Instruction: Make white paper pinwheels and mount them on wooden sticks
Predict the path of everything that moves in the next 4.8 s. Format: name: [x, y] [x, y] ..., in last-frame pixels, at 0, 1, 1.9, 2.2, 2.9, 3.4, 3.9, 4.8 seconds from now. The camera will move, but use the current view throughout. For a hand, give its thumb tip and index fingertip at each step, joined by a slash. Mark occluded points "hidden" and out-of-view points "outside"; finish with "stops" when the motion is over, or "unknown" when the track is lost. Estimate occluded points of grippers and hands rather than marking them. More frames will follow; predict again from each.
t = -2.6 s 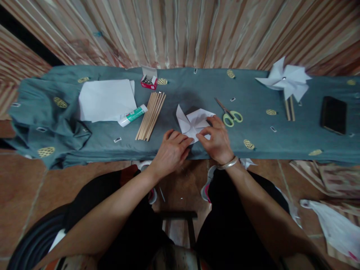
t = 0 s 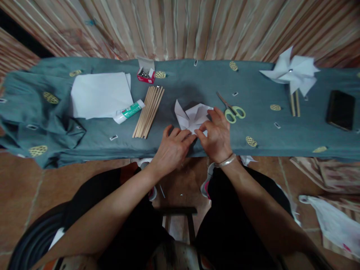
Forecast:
left hand: [188, 144]/[196, 137] [189, 145]/[195, 139] [172, 123]/[176, 118] [174, 122]/[180, 115] [174, 118]/[181, 113] [182, 121]/[188, 117] [188, 128]/[190, 128] [176, 115]/[181, 109]
right hand: [197, 129]/[198, 132] [196, 130]/[190, 129] [199, 132]/[189, 128] [198, 130]/[189, 128] [194, 131]/[187, 129] [195, 132]/[186, 127] [198, 132]/[188, 127] [199, 136]/[190, 128]

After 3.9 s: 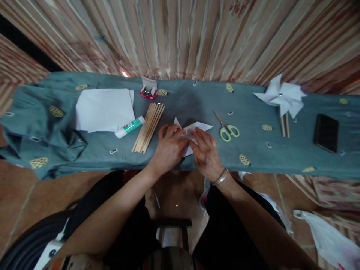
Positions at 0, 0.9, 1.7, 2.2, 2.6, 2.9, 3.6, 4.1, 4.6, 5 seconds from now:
left hand: [186, 145]/[188, 144] [175, 133]/[180, 127] [178, 135]/[166, 123] [185, 135]/[189, 132] [182, 133]/[190, 128] [179, 136]/[189, 129] [189, 146]/[185, 139] [188, 146]/[186, 140] [186, 142]/[185, 135] [189, 138]/[187, 133]
right hand: [196, 148]/[186, 142] [196, 152]/[188, 144] [196, 147]/[188, 143] [199, 147]/[191, 140] [186, 159]/[191, 136] [188, 159]/[190, 136] [187, 164]/[185, 142] [192, 162]/[184, 144] [216, 146]/[210, 128] [198, 149]/[197, 144]

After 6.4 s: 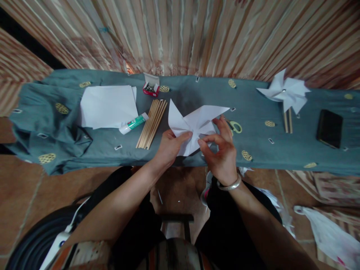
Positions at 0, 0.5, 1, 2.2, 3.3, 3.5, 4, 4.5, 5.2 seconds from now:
white paper pinwheel: [193, 131] [195, 132] [196, 132] [191, 128] [195, 133] [195, 132] [190, 129] [127, 102] [89, 101]
left hand: [195, 133]/[194, 130] [196, 135]/[194, 131] [196, 134]/[194, 130] [193, 131]/[190, 128] [197, 136]/[195, 133] [198, 135]/[195, 132] [192, 132]/[189, 130] [130, 107]/[130, 105] [92, 104]/[88, 99]
right hand: [201, 141]/[201, 145] [201, 141]/[201, 144] [201, 141]/[202, 144] [198, 147]/[197, 142] [195, 150]/[197, 155] [194, 149]/[197, 155] [194, 152]/[194, 139] [199, 125]/[195, 122] [165, 101]/[162, 103]

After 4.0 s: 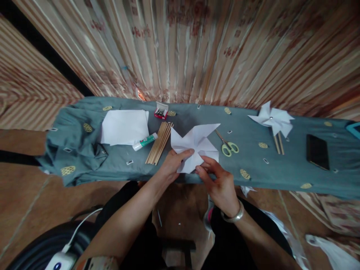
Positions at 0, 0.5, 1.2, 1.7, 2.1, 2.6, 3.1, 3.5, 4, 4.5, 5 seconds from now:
white paper pinwheel: [195, 149] [146, 126] [118, 125] [133, 127] [173, 139] [195, 146] [196, 146] stops
metal thumbtack: hidden hidden [169, 124] [177, 119] [180, 148] [197, 150] stops
left hand: [197, 151]/[194, 149] [149, 130]/[147, 128] [121, 128]/[117, 123] [134, 129]/[133, 126] [175, 141]/[172, 137] [197, 148]/[195, 145] [199, 149]/[197, 146] [199, 149]/[197, 148] [199, 150]/[197, 149] [199, 151]/[197, 151] [200, 153]/[197, 149]
right hand: [198, 169]/[198, 157] [202, 146]/[200, 143] [172, 123]/[169, 124] [178, 120]/[177, 122] [183, 149]/[181, 149] [201, 152]/[199, 153] stops

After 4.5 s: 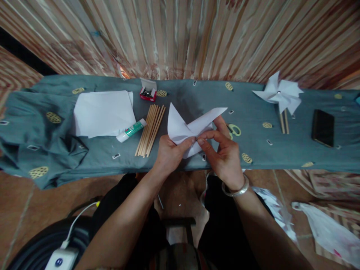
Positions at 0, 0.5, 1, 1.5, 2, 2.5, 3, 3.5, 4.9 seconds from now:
white paper pinwheel: [193, 134] [192, 135] [190, 136] [193, 137] [195, 140] stops
metal thumbtack: [196, 138] [196, 139] [194, 139] [196, 141] stops
left hand: [196, 138]/[193, 139] [198, 141]/[193, 136] [196, 140]/[192, 135] [197, 141]/[194, 135] [197, 143]/[196, 137] [199, 145]/[196, 140] [198, 144]/[196, 139] stops
right hand: [200, 140]/[198, 143] [199, 140]/[197, 142] [197, 139]/[206, 125] [196, 142]/[212, 115] [200, 145]/[206, 123] [198, 148]/[205, 123] [197, 148]/[200, 137] [197, 148]/[198, 145] [196, 146]/[196, 143]

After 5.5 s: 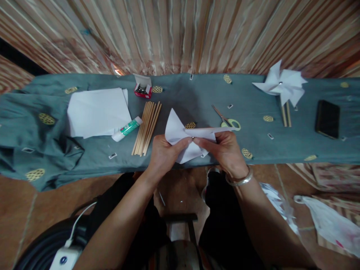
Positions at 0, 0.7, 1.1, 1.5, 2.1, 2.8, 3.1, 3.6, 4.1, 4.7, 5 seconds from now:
white paper pinwheel: [191, 138] [188, 139] [188, 140] [187, 141] [187, 140] [190, 142] [193, 143] [189, 150] [192, 149] [205, 143] [206, 143]
metal thumbtack: [193, 138] [190, 141] [190, 142] [189, 143] [190, 142] [193, 144] [197, 144] [187, 153] [188, 153] hidden hidden
wooden stick: hidden hidden hidden hidden hidden hidden [154, 119] [155, 120] [162, 119] [186, 133] [191, 135]
left hand: [192, 139]/[189, 139] [190, 141]/[187, 139] [192, 144]/[189, 142] [193, 145]/[190, 141] [192, 144]/[188, 141] [192, 151]/[188, 145] [158, 125]/[158, 120] [153, 123]/[156, 122] [161, 123]/[165, 117] [186, 140]/[184, 139] [188, 144]/[184, 142]
right hand: [193, 141]/[194, 142] [191, 142]/[192, 139] [190, 142]/[192, 139] [190, 142]/[189, 140] [191, 142]/[191, 139] [195, 143]/[195, 140] [200, 143]/[199, 141] [197, 149]/[195, 148] [201, 149]/[197, 146] [212, 139]/[209, 137] [211, 137]/[209, 134]

